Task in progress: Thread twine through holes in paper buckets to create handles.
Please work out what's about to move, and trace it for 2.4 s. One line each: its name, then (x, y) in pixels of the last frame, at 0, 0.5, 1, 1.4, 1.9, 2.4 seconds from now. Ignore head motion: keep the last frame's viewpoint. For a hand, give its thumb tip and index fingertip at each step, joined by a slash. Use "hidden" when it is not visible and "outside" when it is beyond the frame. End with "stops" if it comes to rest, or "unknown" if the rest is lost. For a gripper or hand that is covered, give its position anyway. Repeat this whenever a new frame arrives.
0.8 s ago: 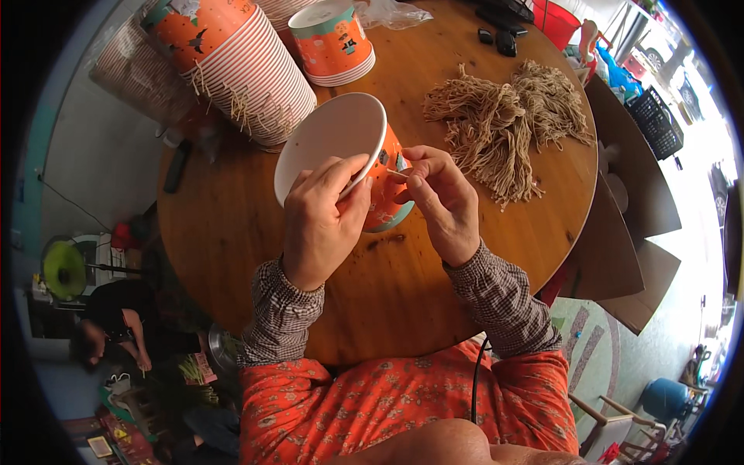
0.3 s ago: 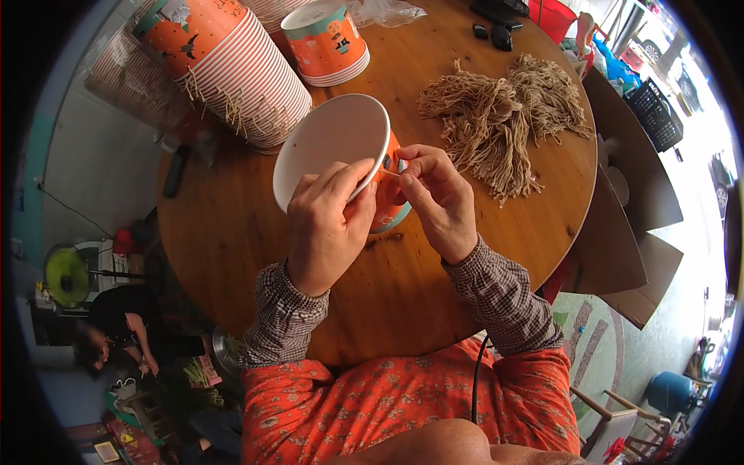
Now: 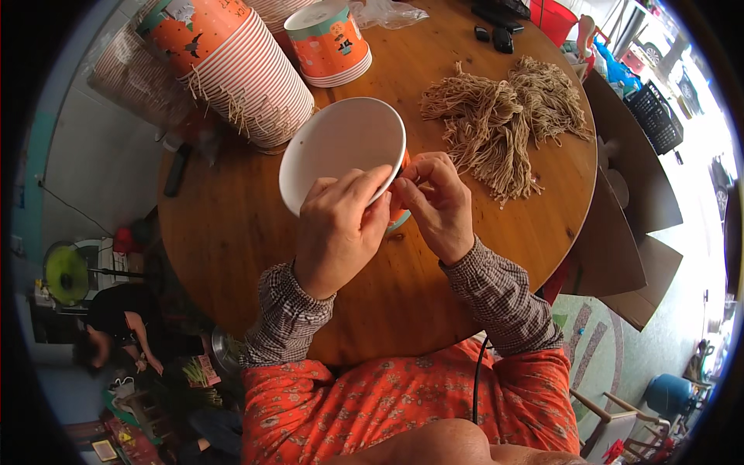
orange paper bucket with white interior: (348, 159) (341, 145) (348, 142) (369, 133) (375, 140) (381, 144)
short piece of tan twine: (398, 183) (379, 201) (400, 199) (394, 209) (398, 214) (402, 219)
left hand: (384, 192)/(386, 170) (373, 188)/(377, 175) (372, 198)/(375, 185) (376, 212)/(387, 197) (383, 219)/(390, 207) (388, 224)/(396, 212)
right hand: (398, 186)/(404, 176) (384, 194)/(388, 182) (407, 178)/(411, 163) (396, 200)/(392, 188) (395, 203)/(396, 200) (394, 206)/(390, 203)

